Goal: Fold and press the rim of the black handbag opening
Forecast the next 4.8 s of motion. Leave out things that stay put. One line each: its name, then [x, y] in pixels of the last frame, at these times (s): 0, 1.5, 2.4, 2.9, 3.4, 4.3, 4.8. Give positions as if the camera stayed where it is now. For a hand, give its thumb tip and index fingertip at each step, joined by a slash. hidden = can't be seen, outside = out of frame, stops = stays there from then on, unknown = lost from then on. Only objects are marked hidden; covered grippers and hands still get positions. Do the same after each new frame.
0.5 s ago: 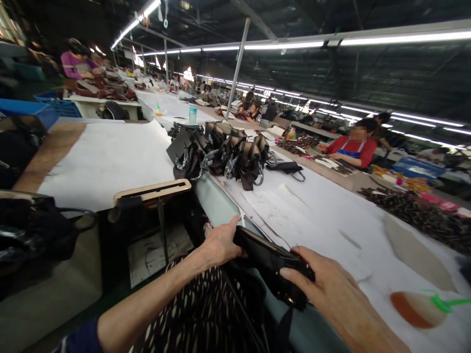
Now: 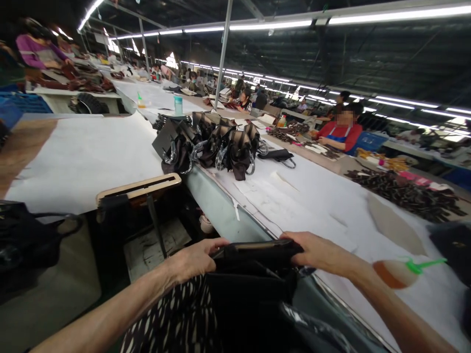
black handbag: [254, 289] [258, 283] [259, 278] [255, 276] [254, 277] [256, 277] [265, 268]
left hand: [215, 275]/[240, 252] [239, 245]/[234, 252] [234, 244]/[229, 251] [235, 244]/[230, 255] [231, 242]/[227, 251] [232, 266]/[234, 238] [225, 227]/[239, 226]
right hand: [297, 262]/[286, 255] [288, 267]/[289, 267] [282, 245]/[280, 250] [279, 239]/[283, 255] [273, 241]/[275, 249] [275, 238]/[279, 251] [288, 245]/[290, 254]

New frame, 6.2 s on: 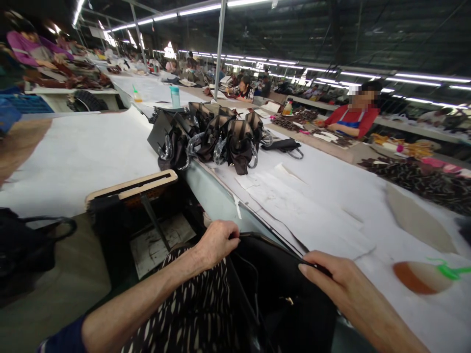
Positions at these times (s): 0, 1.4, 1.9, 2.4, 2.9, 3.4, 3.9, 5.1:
black handbag: [278, 294] [278, 302] [273, 302] [269, 304] [269, 308] [272, 312] stops
left hand: [235, 240]/[237, 244] [251, 252]/[260, 256] [252, 251]/[260, 255] [257, 251]/[264, 239] [262, 248]/[263, 252] [267, 252]/[264, 257] [268, 253]/[267, 262] [272, 250]/[274, 253]
right hand: [299, 264]/[302, 275] [300, 258]/[298, 269] [285, 251]/[289, 261] [277, 250]/[281, 261] [277, 252]/[282, 264] [278, 253]/[281, 265] [287, 260]/[290, 272] [276, 264]/[277, 268]

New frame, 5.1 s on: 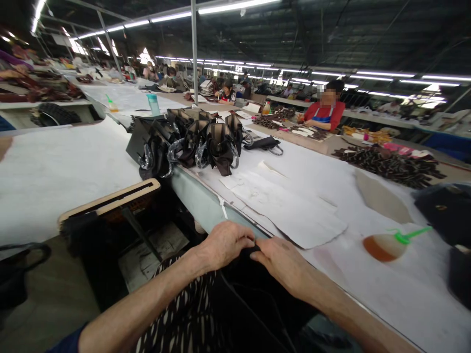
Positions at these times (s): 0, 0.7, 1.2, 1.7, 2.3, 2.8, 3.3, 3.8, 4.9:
black handbag: [254, 302] [251, 287] [254, 281] [257, 283] [215, 271] [225, 290] [240, 305] [239, 310] [225, 309]
left hand: [250, 243]/[254, 245] [221, 244]/[223, 241] [225, 234]/[232, 235] [235, 235]/[242, 233] [193, 269]/[190, 236] [184, 270]/[198, 263] [208, 279]/[217, 263] [213, 274]/[220, 257] [207, 264]/[216, 264]
right hand: [256, 255]/[258, 259] [248, 235]/[249, 247] [255, 241]/[259, 252] [240, 230]/[243, 238] [233, 218]/[237, 225] [263, 252]/[277, 256] [282, 270]/[298, 286] [285, 275]/[269, 252] [233, 259]/[240, 274]

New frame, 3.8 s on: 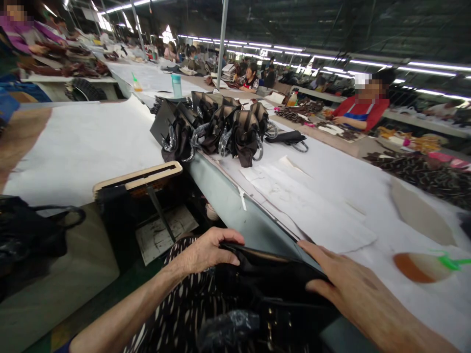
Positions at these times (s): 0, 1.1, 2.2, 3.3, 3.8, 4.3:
black handbag: [265, 304] [251, 300] [263, 298] hidden hidden [284, 297]
left hand: [240, 264]/[246, 249] [235, 254]/[241, 255] [248, 252]/[253, 256] unknown
right hand: [314, 279]/[296, 252] [259, 253]/[265, 268] [262, 247]/[269, 257] unknown

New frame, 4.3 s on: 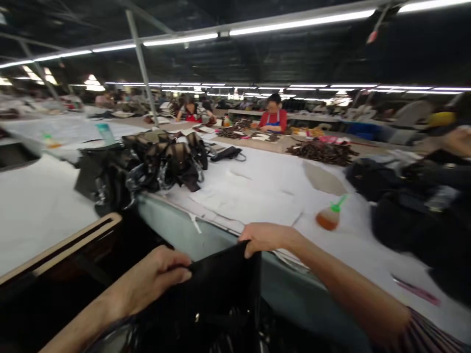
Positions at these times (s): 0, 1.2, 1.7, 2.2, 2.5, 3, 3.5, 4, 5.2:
black handbag: [213, 302] [184, 317] [184, 320] [184, 321] [182, 328] [187, 336] [186, 342] [194, 309] [202, 315]
left hand: [189, 276]/[183, 295] [180, 283]/[179, 296] [180, 282]/[180, 297] [178, 286]/[183, 299] [175, 293]/[179, 306] [189, 283]/[187, 289] [189, 281]/[188, 292] [183, 271]/[172, 290] [187, 271]/[192, 281]
right hand: [248, 256]/[250, 257] [210, 265]/[203, 265] [202, 262]/[211, 267] [204, 263]/[212, 263] [198, 265]/[205, 274] [195, 271]/[195, 278] [198, 271]/[200, 280] [220, 268]/[218, 223] [199, 265]/[201, 266]

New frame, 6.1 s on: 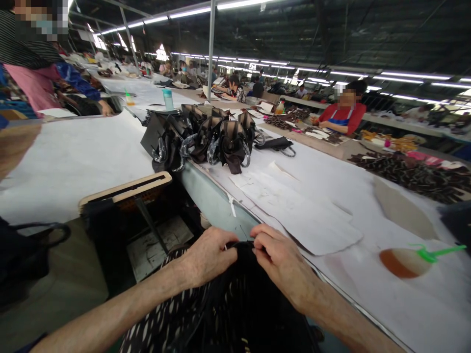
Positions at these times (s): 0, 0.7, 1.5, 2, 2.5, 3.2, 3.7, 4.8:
black handbag: [250, 299] [252, 299] [255, 300] [254, 302] [249, 298] [245, 298] [251, 299] [231, 299]
left hand: [234, 251]/[240, 261] [236, 252]/[242, 257] [241, 245]/[244, 257] [242, 249]/[246, 260] [240, 248]/[246, 259] [240, 248]/[240, 250] [248, 242]/[238, 257] [222, 252]/[220, 268]
right hand: [260, 249]/[258, 257] [259, 245]/[257, 248] [259, 250]/[252, 246] [254, 244]/[257, 256] [251, 246]/[255, 258] [265, 257]/[253, 241] [258, 242]/[264, 257] [239, 241]/[237, 238]

